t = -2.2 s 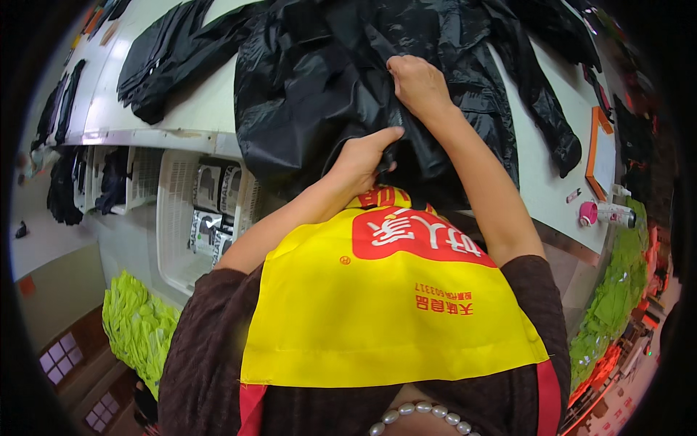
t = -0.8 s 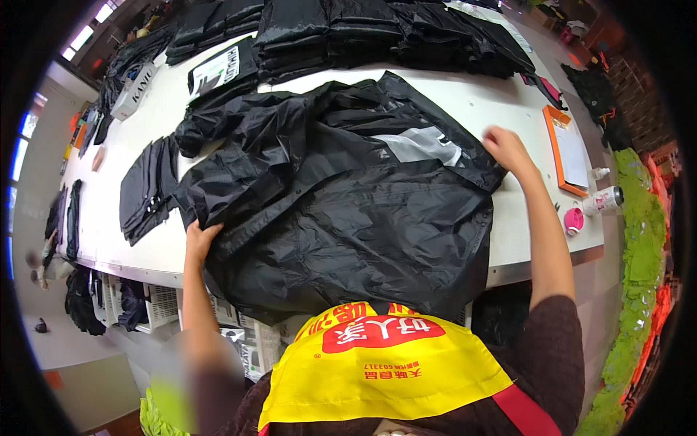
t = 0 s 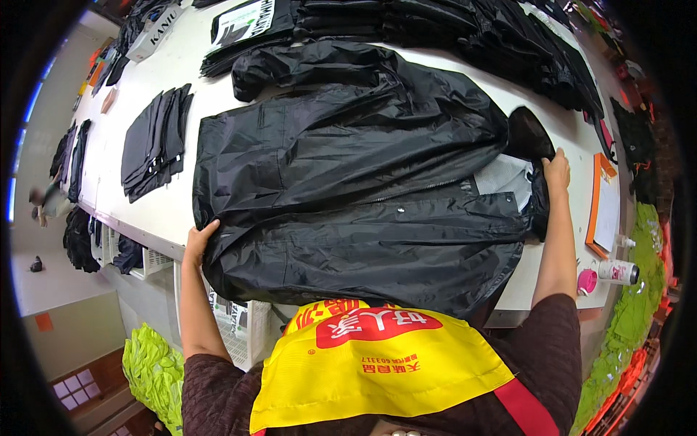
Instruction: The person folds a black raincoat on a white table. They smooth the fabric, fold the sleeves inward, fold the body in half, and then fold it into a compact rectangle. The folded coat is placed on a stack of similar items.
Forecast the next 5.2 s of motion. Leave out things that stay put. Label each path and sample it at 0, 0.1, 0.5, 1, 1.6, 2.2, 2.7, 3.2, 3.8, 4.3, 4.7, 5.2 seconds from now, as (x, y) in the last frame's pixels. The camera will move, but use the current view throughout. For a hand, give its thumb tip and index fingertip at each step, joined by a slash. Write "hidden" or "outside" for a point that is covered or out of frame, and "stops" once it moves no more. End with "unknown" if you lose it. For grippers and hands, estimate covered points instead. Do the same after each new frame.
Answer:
black raincoat: (359, 185) (358, 182) (334, 195) (335, 181) (359, 182) (311, 196) (300, 195) (319, 189) (344, 195) (354, 176) (360, 179) (369, 179)
left hand: (217, 223)/(216, 222) (211, 218)/(212, 217) (200, 213)/(205, 215) (201, 210)/(212, 216) (201, 213)/(210, 217) (213, 239)/(214, 231) (214, 237)/(216, 229) (217, 239)/(215, 228) (211, 225)/(207, 216) (375, 204)/(374, 192) (384, 218)/(382, 211) (404, 203)/(398, 197)
right hand: (546, 155)/(556, 156) (535, 154)/(547, 151) (524, 230)/(526, 227) (481, 117)/(501, 131) (516, 156)/(512, 160) (400, 222)/(387, 217) (302, 225)/(308, 219) (267, 216)/(273, 215) (518, 181)/(523, 181) (436, 195)/(433, 182) (428, 158)/(429, 133) (493, 213)/(496, 202)

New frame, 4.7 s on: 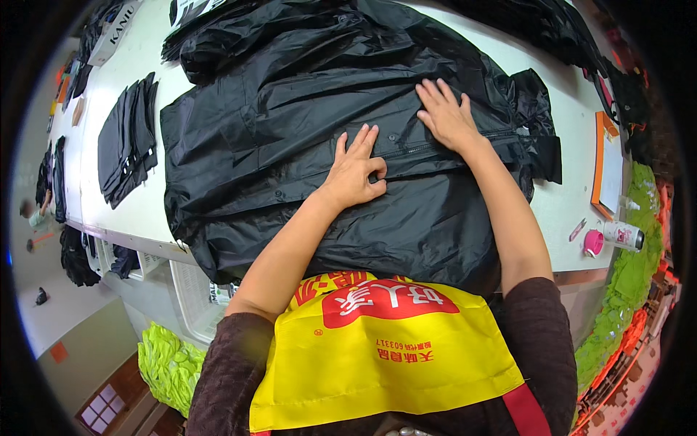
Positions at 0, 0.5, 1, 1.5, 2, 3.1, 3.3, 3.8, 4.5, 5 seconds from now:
black raincoat: (348, 142) (358, 141) (358, 139) (354, 142) (357, 144) (355, 144) (356, 147) (354, 143) (373, 150) (369, 141)
left hand: (379, 183)/(377, 175) (400, 165)/(393, 158) (392, 137)/(387, 133) (388, 146)/(383, 143) (381, 132)/(376, 132) (395, 145)/(395, 132) (392, 144)/(393, 133) (396, 145)/(394, 132) (402, 168)/(411, 150) (396, 139)/(388, 131)
right hand: (422, 113)/(420, 86) (499, 170)/(502, 159) (430, 144)/(436, 144) (433, 138)/(438, 137) (400, 141)/(406, 139) (440, 113)/(437, 114) (429, 145)/(445, 152) (511, 108)/(511, 132) (546, 248)/(558, 234) (503, 118)/(503, 110)

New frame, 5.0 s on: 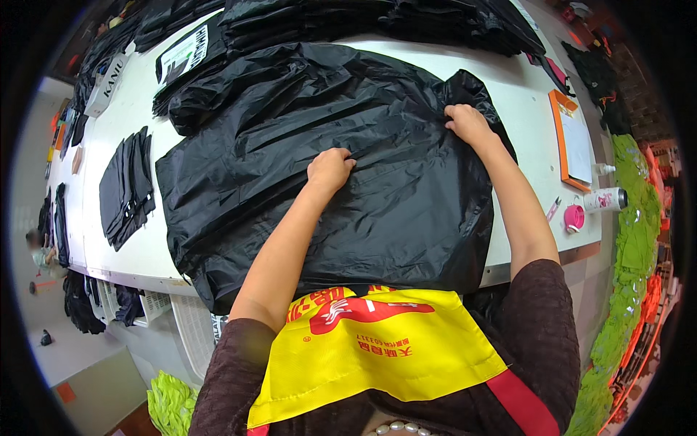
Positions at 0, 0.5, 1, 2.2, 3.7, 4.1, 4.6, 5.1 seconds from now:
black raincoat: (332, 169) (322, 170) (306, 182) (259, 195) (282, 206) (249, 290) (199, 353) (315, 160)
left hand: (354, 162)/(348, 158) (349, 164)/(341, 162) (349, 167)/(339, 163) (190, 267)/(190, 262) (311, 261)/(305, 249) (170, 419)/(167, 412) unknown
right hand: (451, 123)/(450, 116) (448, 124)/(454, 122) (452, 118)/(455, 111) (259, 214)/(260, 209) (400, 322)/(376, 284) (344, 170)/(361, 122) (362, 377)/(361, 354) (525, 239)/(525, 226)

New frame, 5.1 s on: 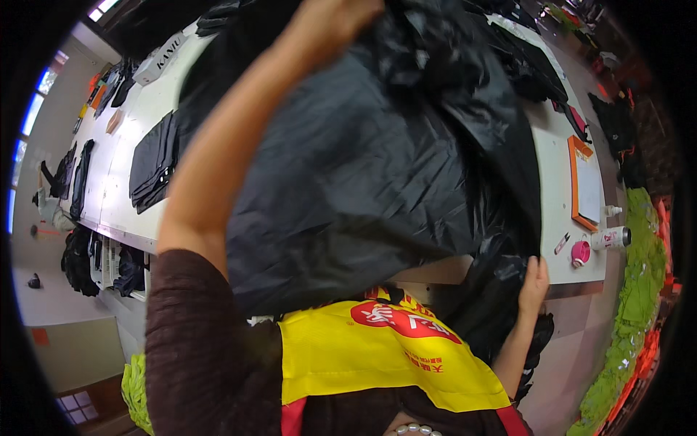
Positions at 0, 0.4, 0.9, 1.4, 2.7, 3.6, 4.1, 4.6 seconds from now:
black raincoat: (365, 158) (367, 155) (344, 164) (371, 184) (402, 177) (417, 166) (413, 172) (398, 187)
left hand: (377, 2)/outside (296, 241)/(276, 213) (258, 227)/(232, 211) (253, 238)/(232, 219) (433, 258)/(446, 236) (432, 229)/(435, 187) (409, 241)/(410, 201) (428, 295)/(448, 271)
right hand: (532, 259)/(532, 249) (494, 264)/(499, 265) (433, 181)/(461, 145) (528, 181)/(542, 172) (507, 296)/(506, 294) (537, 158)/(553, 169) (497, 230)/(523, 218) (458, 300)/(444, 286)

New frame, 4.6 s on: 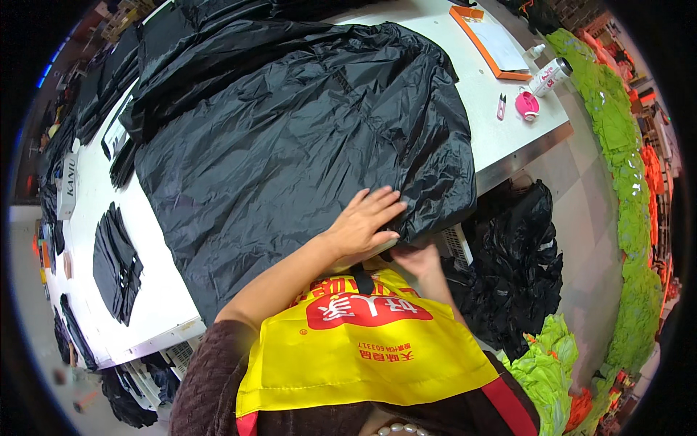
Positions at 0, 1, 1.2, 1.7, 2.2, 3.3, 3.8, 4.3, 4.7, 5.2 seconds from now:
black raincoat: (305, 153) (260, 181) (259, 186) (285, 181) (286, 178) (293, 187) (296, 183) (293, 181) (293, 177) (293, 169)
left hand: (391, 234)/(396, 199) (351, 250)/(341, 218) (256, 280)/(229, 261) (207, 232)/(198, 225) (335, 241)/(337, 230) (361, 233)/(381, 221) (359, 220)/(363, 202) (387, 248)/(395, 223) (379, 244)/(388, 219) (255, 242)/(237, 234)
right hand: (433, 221)/(412, 214) (375, 215)/(368, 187) (389, 219)/(384, 197) (385, 183)/(385, 177) (372, 199)/(371, 180) (397, 237)/(396, 232) (404, 227)/(408, 224) (415, 213)/(416, 183) (408, 199)/(411, 174) (425, 228)/(405, 216)

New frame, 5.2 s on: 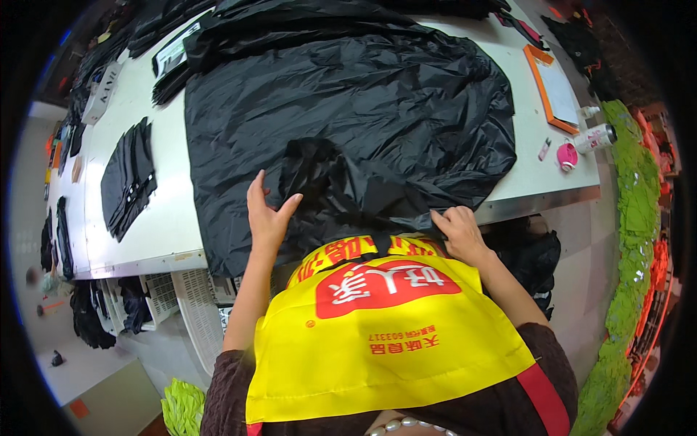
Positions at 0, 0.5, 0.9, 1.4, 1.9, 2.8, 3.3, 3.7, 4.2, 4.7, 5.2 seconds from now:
black raincoat: (343, 136) (357, 126) (341, 139) (317, 148) (310, 145) (318, 143) (319, 150) (336, 156) (326, 154) (331, 143) (314, 133)
left hand: (287, 190)/(271, 177) (213, 236)/(205, 220) (199, 260)/(194, 252) (217, 227)/(217, 230) (215, 231)/(224, 240) (242, 269)/(236, 247) (192, 278)/(199, 265) (215, 215)/(201, 203) (259, 235)/(232, 216) (259, 240)/(235, 221) (184, 129)/(201, 134)
right hand: (447, 230)/(434, 213) (502, 164)/(496, 150) (495, 120)/(488, 116) (419, 179)/(422, 148) (418, 192)/(421, 146) (467, 165)/(446, 148) (492, 172)/(488, 167) (476, 173)/(492, 175) (415, 223)/(412, 182) (414, 234)/(409, 203) (421, 71)/(420, 56)

